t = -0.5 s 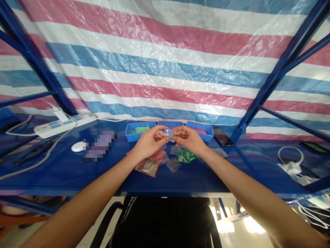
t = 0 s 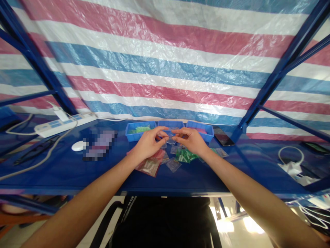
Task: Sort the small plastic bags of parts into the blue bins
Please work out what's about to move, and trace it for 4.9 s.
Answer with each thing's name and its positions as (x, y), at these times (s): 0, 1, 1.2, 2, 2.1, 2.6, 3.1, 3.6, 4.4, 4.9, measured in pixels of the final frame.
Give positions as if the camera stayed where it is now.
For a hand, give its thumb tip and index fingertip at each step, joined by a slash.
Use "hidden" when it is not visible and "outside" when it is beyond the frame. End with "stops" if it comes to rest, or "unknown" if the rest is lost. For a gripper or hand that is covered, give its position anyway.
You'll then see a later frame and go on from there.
small clear bag of parts: (170, 136) (170, 135) (171, 135) (170, 136) (171, 136) (170, 137) (171, 136) (172, 132) (174, 129) (173, 129)
left hand: (168, 138)/(171, 130) (169, 135)/(168, 127) (170, 136)/(169, 127) (169, 142)/(169, 131) (170, 141)/(170, 131) (170, 139)/(170, 131) (169, 136)/(169, 128) (168, 135)/(169, 131) (167, 147)/(166, 141) (164, 145)/(168, 140)
right hand: (173, 138)/(171, 133) (174, 136)/(174, 130) (174, 137)/(173, 131) (173, 142)/(172, 133) (173, 142)/(172, 133) (171, 140)/(171, 136) (173, 138)/(173, 135) (176, 135)/(173, 134) (176, 131)/(176, 132) (175, 132)/(176, 134)

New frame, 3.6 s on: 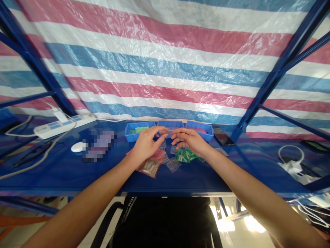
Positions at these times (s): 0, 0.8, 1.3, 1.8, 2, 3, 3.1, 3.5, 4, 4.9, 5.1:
small clear bag of parts: (163, 146) (163, 145) (164, 146) (164, 145) (168, 138) (169, 140) (169, 141) (171, 141) (172, 139) (171, 131) (170, 133)
left hand: (168, 135)/(169, 131) (167, 147)/(166, 141) (163, 145)/(167, 140) (162, 141)/(168, 138) (166, 137)/(168, 133) (168, 141)/(170, 132) (168, 142)/(170, 132) (171, 145)/(173, 135) (169, 144)/(172, 133) (167, 134)/(169, 131) (169, 135)/(167, 127)
right hand: (175, 135)/(173, 134) (176, 131)/(176, 132) (175, 132)/(175, 134) (174, 134)/(174, 136) (171, 140)/(172, 135) (169, 143)/(172, 141) (170, 144)/(172, 141) (172, 147)/(173, 143) (171, 142)/(174, 140) (178, 128)/(174, 132) (173, 136)/(174, 131)

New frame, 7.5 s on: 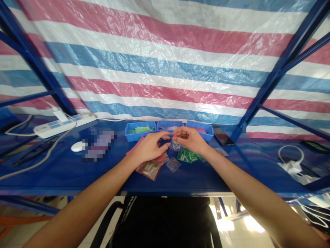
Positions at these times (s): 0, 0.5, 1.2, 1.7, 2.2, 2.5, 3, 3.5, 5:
small clear bag of parts: (175, 144) (170, 138) (170, 141) (171, 140) (172, 138) (174, 132) (173, 132) (172, 130) (173, 128)
left hand: (169, 144)/(173, 135) (169, 138)/(170, 128) (167, 145)/(171, 131) (168, 142)/(172, 130) (173, 143)/(176, 135) (170, 138)/(172, 137) (173, 142)/(174, 134) (167, 134)/(166, 129) (162, 138)/(167, 137)
right hand: (173, 140)/(172, 136) (173, 139)/(173, 133) (171, 145)/(169, 137) (171, 143)/(170, 136) (175, 135)/(175, 130) (175, 132)/(173, 136) (175, 132)/(177, 139) (178, 127)/(175, 135) (172, 164)/(169, 156)

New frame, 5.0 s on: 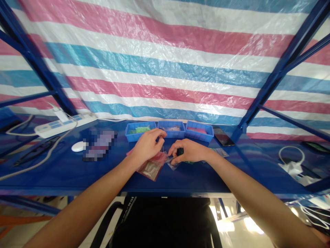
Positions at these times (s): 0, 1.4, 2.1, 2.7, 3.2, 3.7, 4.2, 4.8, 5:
small clear bag of parts: (173, 163) (171, 135) (171, 132) (173, 130) (174, 128) (174, 128) hidden hidden hidden
pink bag of metal parts: (152, 168) (152, 168) (152, 168) (152, 168) (153, 169) (152, 170) (169, 145) (171, 138) (171, 138)
left hand: (163, 138)/(168, 137) (169, 136)/(169, 129) (168, 136)/(170, 131) (163, 134)/(166, 128) (164, 134)/(166, 129) (164, 134)/(167, 129) (168, 136)/(168, 128) stops
right hand: (172, 164)/(170, 157) (174, 138)/(174, 135) (173, 138)/(173, 138) (176, 133)/(175, 134) (164, 160)/(161, 160) (165, 160)/(159, 162) (174, 137)/(175, 134) stops

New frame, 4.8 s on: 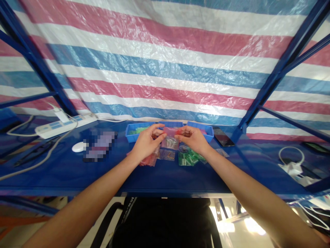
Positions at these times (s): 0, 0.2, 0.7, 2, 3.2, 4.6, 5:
pink bag of metal parts: (171, 138) (171, 139) (172, 137) (170, 134) (187, 128) (202, 122) (207, 122)
left hand: (167, 135)/(166, 127) (167, 137)/(166, 128) (169, 138)/(167, 123) (167, 136)/(167, 136) (168, 138)/(171, 136) (168, 140)/(171, 139) (168, 140)/(170, 139)
right hand: (175, 137)/(177, 134) (174, 139)/(176, 136) (176, 135)/(176, 134) (175, 135)/(173, 131) (191, 124)/(188, 123) (207, 120)/(206, 116) (214, 119)/(208, 122)

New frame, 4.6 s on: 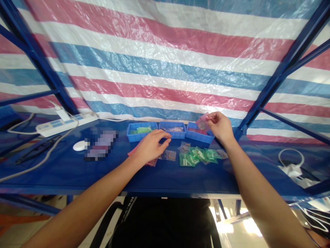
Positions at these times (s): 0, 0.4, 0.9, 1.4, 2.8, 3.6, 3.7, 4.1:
pink bag of metal parts: (204, 123) (209, 122) (212, 127) (198, 128) (194, 129) (197, 130) stops
small clear bag of parts: (184, 147) (184, 147) (184, 147) (184, 147) (184, 147) (180, 146) (178, 143) (173, 137)
left hand: (170, 140)/(173, 139) (170, 140)/(172, 139) (170, 140)/(172, 140) (170, 141)/(173, 140) (171, 142)/(173, 141) (172, 143)/(175, 140) (173, 143)/(175, 137) (172, 141)/(173, 132)
right hand: (209, 121)/(208, 117) (216, 120)/(210, 122) (215, 120)/(212, 124) (201, 125)/(197, 126) (191, 127)/(191, 132) (183, 144)/(177, 144) (181, 143)/(175, 142) (175, 142)/(173, 135)

